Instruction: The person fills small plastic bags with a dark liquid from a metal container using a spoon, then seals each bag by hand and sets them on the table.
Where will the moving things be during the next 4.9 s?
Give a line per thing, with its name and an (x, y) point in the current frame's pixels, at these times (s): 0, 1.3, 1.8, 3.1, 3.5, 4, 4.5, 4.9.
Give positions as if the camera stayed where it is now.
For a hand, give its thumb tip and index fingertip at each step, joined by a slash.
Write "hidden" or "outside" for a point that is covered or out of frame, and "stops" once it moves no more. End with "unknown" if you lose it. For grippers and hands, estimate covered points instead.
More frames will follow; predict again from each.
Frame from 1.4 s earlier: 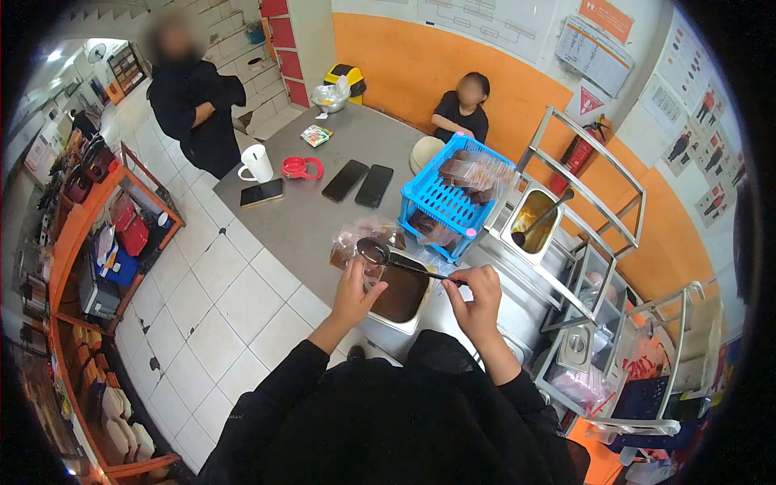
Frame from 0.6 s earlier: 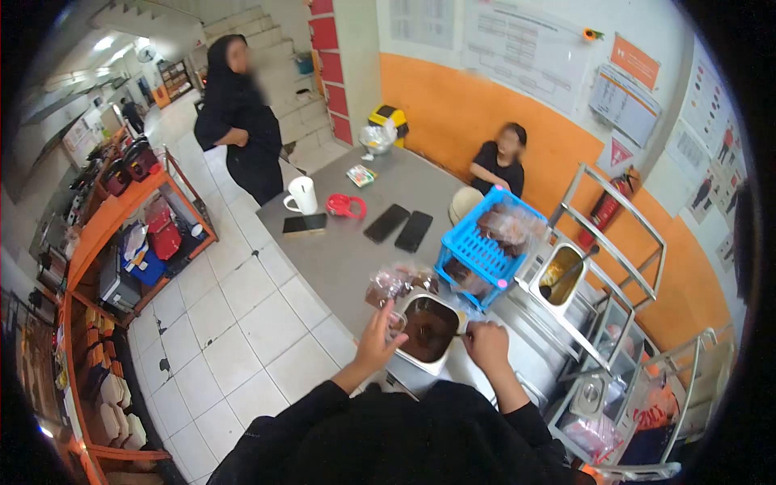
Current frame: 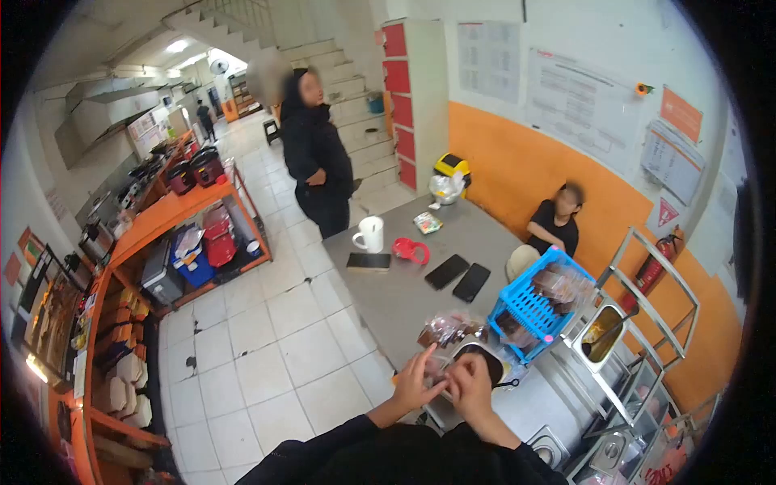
small clear plastic bag: (435, 370) (437, 368) (444, 370) (429, 342) stops
small clear plastic bag: hidden hidden hidden hidden (531, 380) (473, 388) (425, 377) (402, 383)
left hand: (444, 376)/(434, 345) (436, 359)/(433, 358) (450, 365)/(448, 363) (410, 320)/(407, 308) (414, 337)/(414, 324) (473, 394)/(482, 377) (409, 371)/(402, 365) (402, 382)/(403, 379)
right hand: (448, 377)/(450, 372) (455, 362)/(458, 335) (460, 367)/(468, 336) (535, 372)/(542, 364) (539, 376)/(540, 374) (477, 390)/(480, 385) (434, 385)/(440, 383) (404, 388)/(413, 387)

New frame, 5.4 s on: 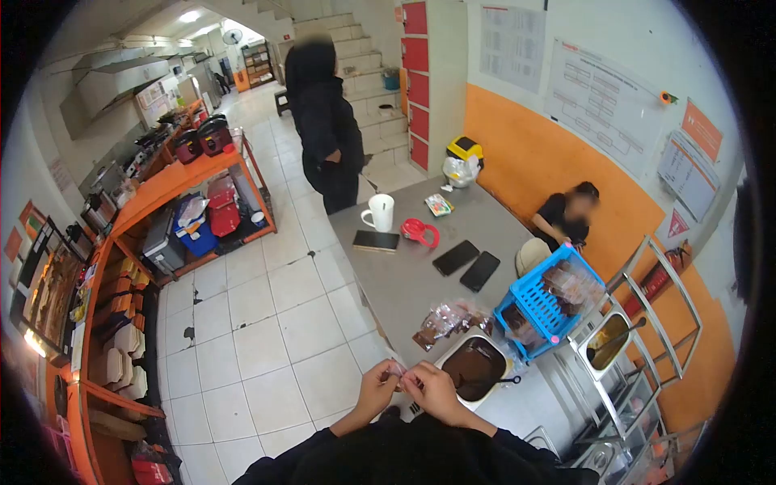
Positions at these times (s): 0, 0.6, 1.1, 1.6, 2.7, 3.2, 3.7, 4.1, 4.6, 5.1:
small clear plastic bag: (400, 375) (418, 376) (419, 392) (416, 407) (417, 414) (415, 415) (414, 410) (419, 407) (420, 396) (419, 392)
left hand: (400, 372)/(403, 372) (417, 378)/(412, 377) (420, 395)/(412, 392) (417, 402)/(412, 401) (417, 403)/(411, 401) (414, 408)/(410, 407) (411, 409)/(406, 408) (415, 396)/(409, 397) (416, 391)/(414, 390) (419, 384)/(414, 383)
right hand: (406, 382)/(410, 380) (421, 381)/(426, 375) (421, 395)/(422, 392) (418, 406)/(420, 401) (420, 405)/(421, 398) (417, 410)/(419, 405) (414, 411)/(417, 405) (420, 401)/(423, 395) (423, 394)/(427, 387) (424, 389)/(424, 383)

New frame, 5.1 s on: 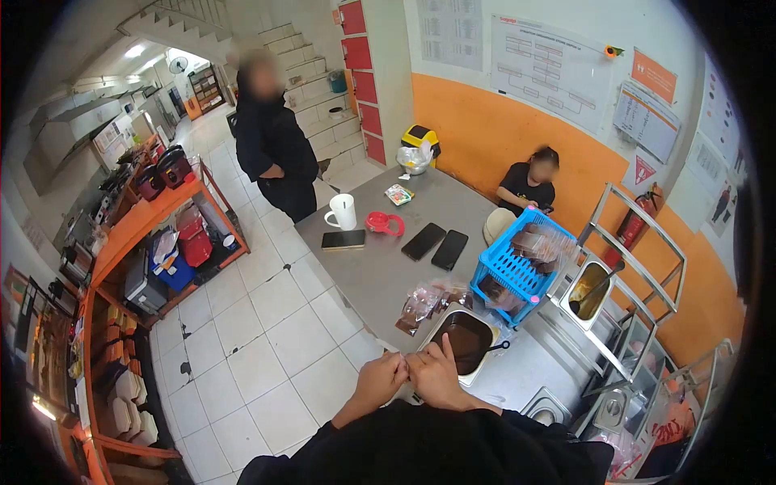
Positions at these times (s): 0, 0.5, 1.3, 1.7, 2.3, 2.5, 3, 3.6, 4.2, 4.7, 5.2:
small clear plastic bag: (407, 373) (405, 358) (406, 357) (402, 362) (405, 364) (405, 364) (405, 367) (423, 360) (424, 352) (421, 335) (433, 340)
left hand: (406, 365)/(401, 365) (400, 366)/(388, 360) (416, 370)/(404, 334) (415, 372)/(401, 342) (415, 377)/(406, 336) (414, 376)/(407, 338) (418, 375)/(407, 339) (433, 371)/(425, 338) (431, 360)/(424, 334) (423, 319)/(427, 323) (449, 321)/(447, 325)
right hand: (412, 369)/(410, 364) (419, 362)/(422, 355) (405, 371)/(409, 368) (401, 381)/(408, 373) (398, 385)/(413, 376) (397, 385)/(410, 376) (398, 386)/(411, 376) (418, 381)/(428, 373) (436, 367)/(441, 352) (480, 342)/(493, 333) (519, 358)/(519, 354)

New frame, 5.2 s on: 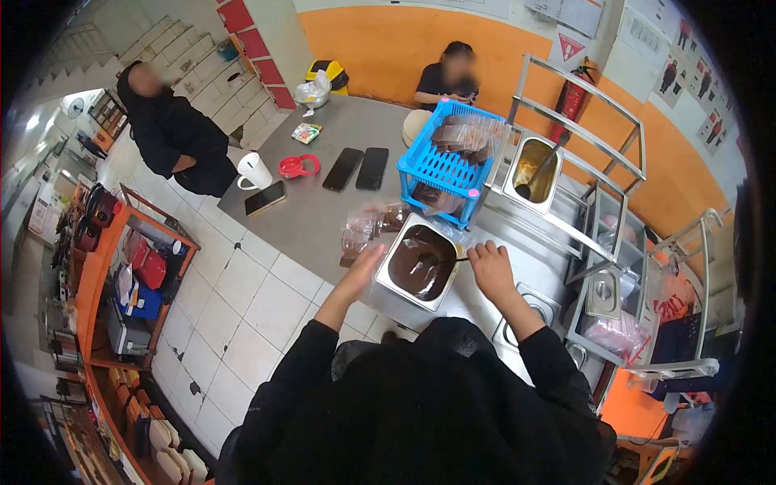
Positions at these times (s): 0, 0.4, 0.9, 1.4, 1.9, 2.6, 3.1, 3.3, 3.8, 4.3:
small black-handled ladle: (449, 262) (455, 273) (439, 279) (433, 262) (439, 245) (431, 239) (427, 232) stops
small clear plastic bag: (375, 270) (386, 271) (382, 269) (367, 267) (383, 260) (390, 254) (388, 244) stops
left hand: (381, 245)/(385, 249) (393, 250)/(398, 254) (388, 251)/(389, 252) (374, 258)/(371, 254) (396, 271)/(378, 246) (407, 261)/(384, 232) (407, 254)/(386, 228) stops
right hand: (476, 262)/(475, 258) (469, 273)/(473, 268) (461, 277)/(463, 282) (458, 266)/(462, 269) (463, 250)/(468, 255) (460, 242)/(470, 244) (463, 239)/(473, 236) (463, 242)/(473, 238) (463, 250)/(469, 242) (460, 246)/(469, 243)

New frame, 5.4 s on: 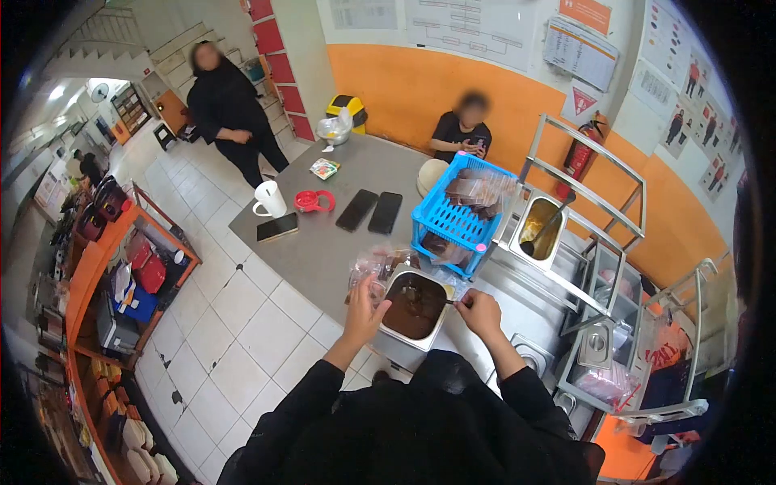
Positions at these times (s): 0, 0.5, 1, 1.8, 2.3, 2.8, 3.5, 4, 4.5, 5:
small black-handled ladle: (440, 301) (438, 281) (426, 281) hidden hidden hidden hidden (438, 326) stops
small clear plastic bag: (377, 296) (390, 285) (391, 284) (390, 302) (390, 309) (392, 321) (383, 316) stops
left hand: (390, 301)/(372, 275) (404, 295)/(385, 269) (404, 291)/(386, 269) (400, 307)/(385, 279) (383, 319)/(373, 299) (370, 317)/(371, 313) (365, 314)/(364, 315) (366, 315)/(365, 315) (367, 316)/(367, 315) (359, 313)/(361, 313)
right hand: (457, 304)/(466, 307) (467, 293)/(476, 295) (456, 296)/(466, 295) (405, 308)/(408, 297) (404, 312)/(402, 305) (405, 318)/(416, 299) (395, 315)/(402, 283) (385, 316)/(401, 268) (376, 319)/(394, 269) (391, 311)/(417, 265)

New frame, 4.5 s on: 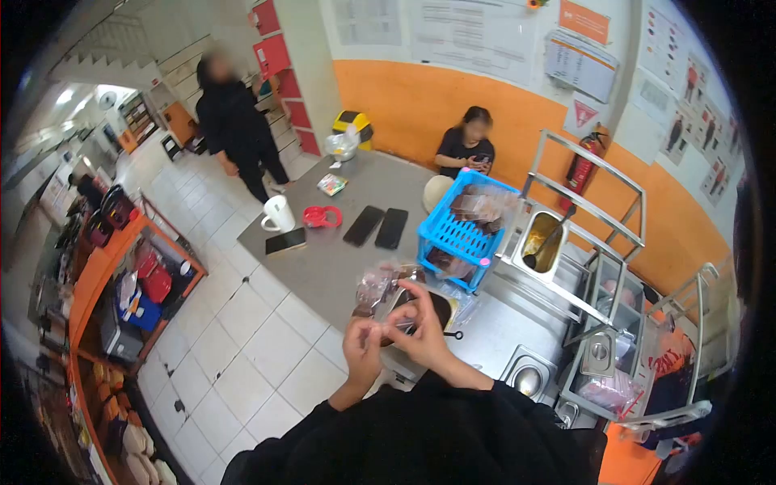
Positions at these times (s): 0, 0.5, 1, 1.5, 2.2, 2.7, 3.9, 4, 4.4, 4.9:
small clear plastic bag: (386, 332) (387, 332) (371, 301) (374, 292) stops
small clear plastic bag: hidden hidden hidden hidden hidden (468, 316) (480, 379) (458, 383) (439, 386) (416, 416)
left hand: (375, 327)/(375, 326) (367, 324)/(369, 325) (357, 295)/(343, 287) (375, 314)/(368, 288) (379, 309)/(362, 281) (354, 239)/(348, 216) (399, 374)/(392, 362) (426, 385)/(419, 375) (435, 400)/(438, 392) (402, 413)/(413, 406)
right hand: (384, 330)/(401, 283) (398, 322)/(423, 279) (486, 320)/(517, 296) (475, 332)/(474, 326) (471, 318)/(469, 307) (472, 313)/(470, 310) (490, 376)/(495, 377) (473, 388)/(480, 388) (441, 403)/(451, 402) (411, 422)/(425, 417)

